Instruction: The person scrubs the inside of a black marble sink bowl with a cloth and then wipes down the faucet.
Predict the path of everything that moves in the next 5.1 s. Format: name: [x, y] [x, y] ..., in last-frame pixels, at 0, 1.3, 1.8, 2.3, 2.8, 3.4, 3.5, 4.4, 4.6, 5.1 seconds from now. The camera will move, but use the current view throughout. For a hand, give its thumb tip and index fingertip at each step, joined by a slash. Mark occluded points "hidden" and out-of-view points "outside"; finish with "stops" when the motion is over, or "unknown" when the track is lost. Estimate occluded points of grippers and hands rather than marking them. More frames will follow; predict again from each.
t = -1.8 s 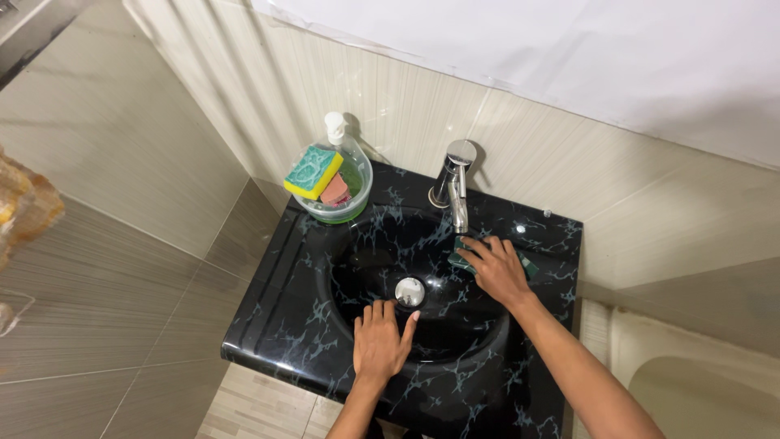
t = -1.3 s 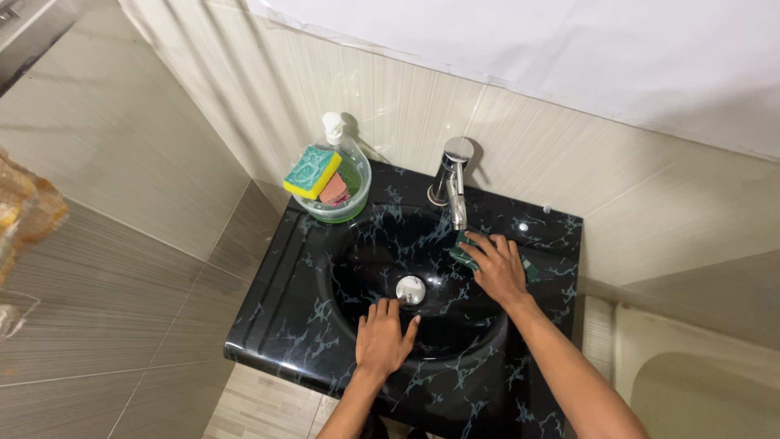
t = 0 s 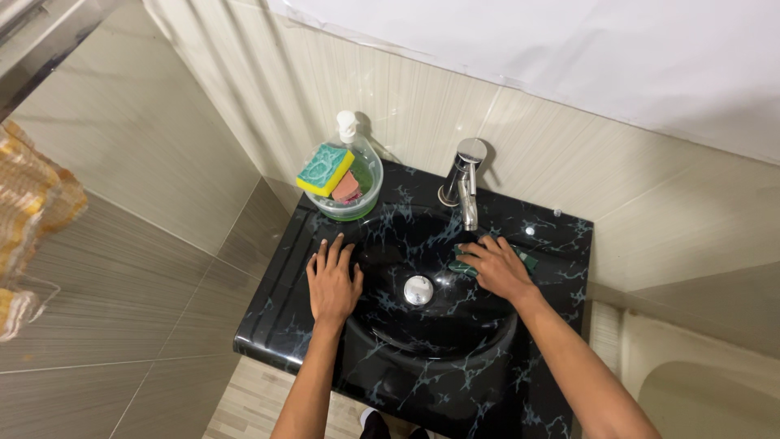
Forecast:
green checked cloth: [490, 260] [472, 276] [478, 261] [479, 256] [475, 245] [467, 242] [464, 249] [465, 260] [466, 251] [460, 243]
right hand: [482, 273]/[460, 258] [461, 287]/[439, 274] [472, 268]/[450, 247] [472, 261]/[450, 241] [460, 252]/[452, 228] [454, 245]/[447, 223] [460, 256]/[440, 236] [457, 269]/[435, 253] [463, 256]/[442, 239] [453, 251]/[438, 229]

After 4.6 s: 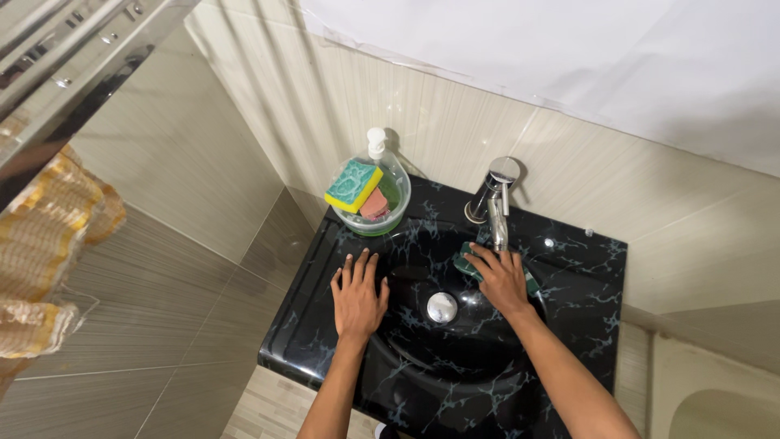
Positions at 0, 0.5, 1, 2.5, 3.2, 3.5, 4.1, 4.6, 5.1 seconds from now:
green checked cloth: [492, 268] [487, 260] [488, 260] [486, 285] [486, 274] [475, 259] [468, 258] [458, 265] [430, 278]
right hand: [489, 273]/[469, 255] [478, 268]/[465, 245] [482, 266]/[461, 248] [479, 297]/[459, 280] [478, 288]/[458, 279] [467, 270]/[453, 250] [459, 268]/[442, 253] [448, 276]/[432, 258] [422, 263]/[427, 251]

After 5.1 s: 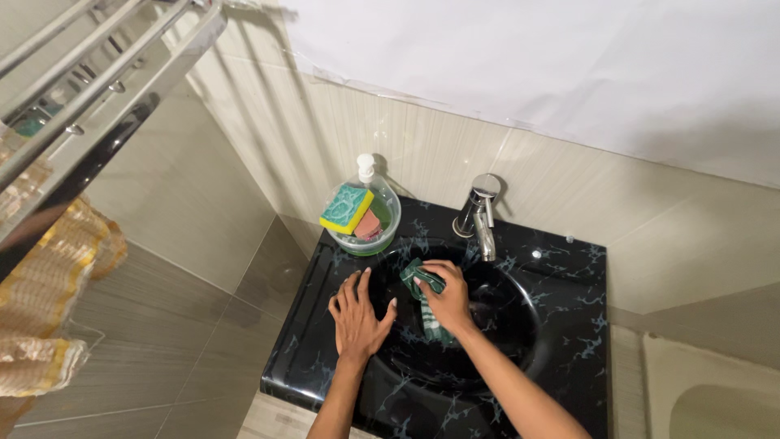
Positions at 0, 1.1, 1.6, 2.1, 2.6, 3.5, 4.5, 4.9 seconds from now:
green checked cloth: [427, 294] [418, 290] [433, 222] [476, 181] [478, 178] [480, 180] stops
left hand: [394, 301]/[367, 267] [413, 268]/[404, 252] [439, 219]/[419, 195] [472, 203]/[489, 170] [472, 206]/[489, 171] [473, 206]/[487, 171] [468, 205]/[484, 173] [475, 208]/[488, 175]
right hand: [418, 280]/[422, 268] [468, 243]/[479, 241] [469, 225]/[472, 223] [487, 216]/[492, 204] [488, 215]/[492, 203] [469, 233]/[482, 212] [470, 239]/[481, 218] [472, 239]/[483, 214]

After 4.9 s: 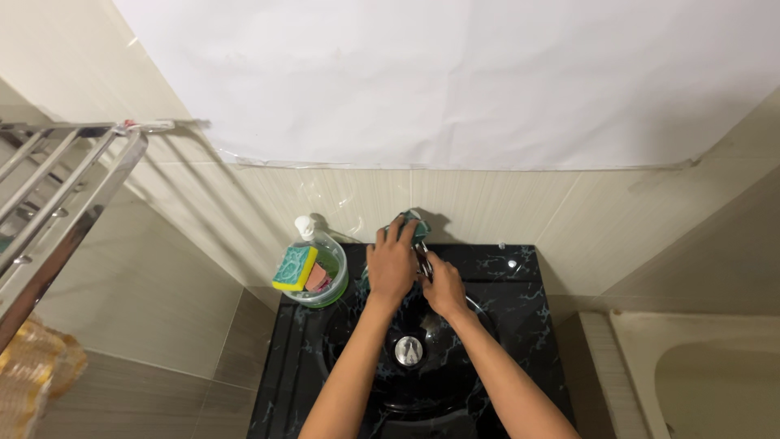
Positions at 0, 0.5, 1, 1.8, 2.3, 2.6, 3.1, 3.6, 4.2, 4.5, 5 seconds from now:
green checked cloth: [409, 229] [412, 226] [410, 228] [409, 228] [411, 226] [410, 235] [418, 233] [417, 235] [412, 227] [413, 223] [426, 244]
left hand: [410, 251]/[413, 220] [408, 246]/[414, 216] [408, 247]/[414, 218] [406, 247]/[411, 218] [407, 243]/[412, 215] [404, 256]/[414, 226] [413, 255]/[420, 224] [411, 257]/[416, 227] [402, 247]/[408, 217] [410, 244]/[408, 215] [421, 263]/[422, 232]

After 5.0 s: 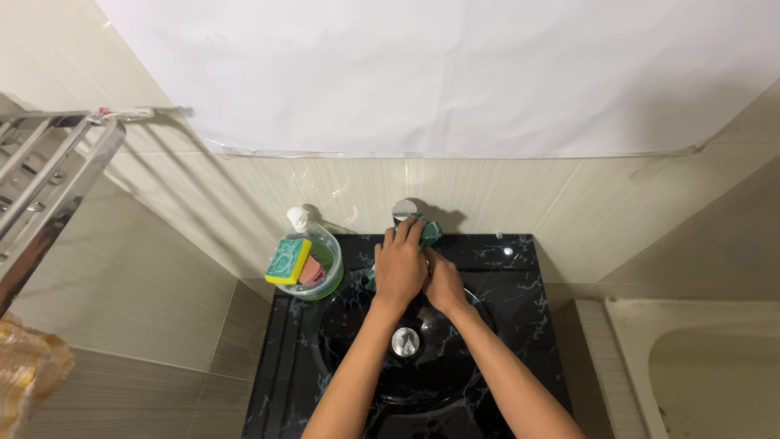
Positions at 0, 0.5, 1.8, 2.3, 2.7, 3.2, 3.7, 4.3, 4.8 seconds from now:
green checked cloth: [420, 234] [420, 238] [394, 245] [408, 247] [402, 246] [402, 251] [401, 251] stops
left hand: [416, 254]/[417, 222] [413, 262]/[418, 227] [398, 246]/[375, 226] [402, 239]/[391, 225] [403, 254]/[398, 234] [391, 246]/[385, 231] [389, 241]/[381, 229] [390, 238]/[384, 229] [385, 235]/[386, 227]
right hand: [420, 270]/[419, 248] [423, 272]/[421, 255] [425, 275]/[416, 235] [429, 282]/[427, 229] [426, 280]/[427, 234] [424, 278]/[421, 237] [422, 278]/[421, 240] stops

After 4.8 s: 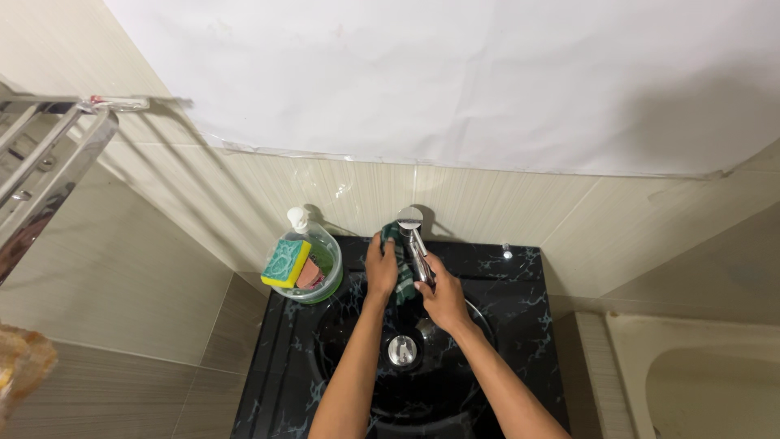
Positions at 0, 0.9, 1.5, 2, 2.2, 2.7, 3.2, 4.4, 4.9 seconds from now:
green checked cloth: [399, 259] [398, 262] [398, 270] [397, 266] [397, 261] [399, 261] [402, 278] [401, 273] [404, 268]
left hand: [388, 238]/[390, 230] [388, 235]/[386, 226] [391, 247]/[391, 240] [390, 246]/[391, 241] [388, 242]/[390, 231] [387, 241]/[385, 230] [391, 252]/[386, 242] [403, 270]/[391, 262] [410, 265]/[402, 255]

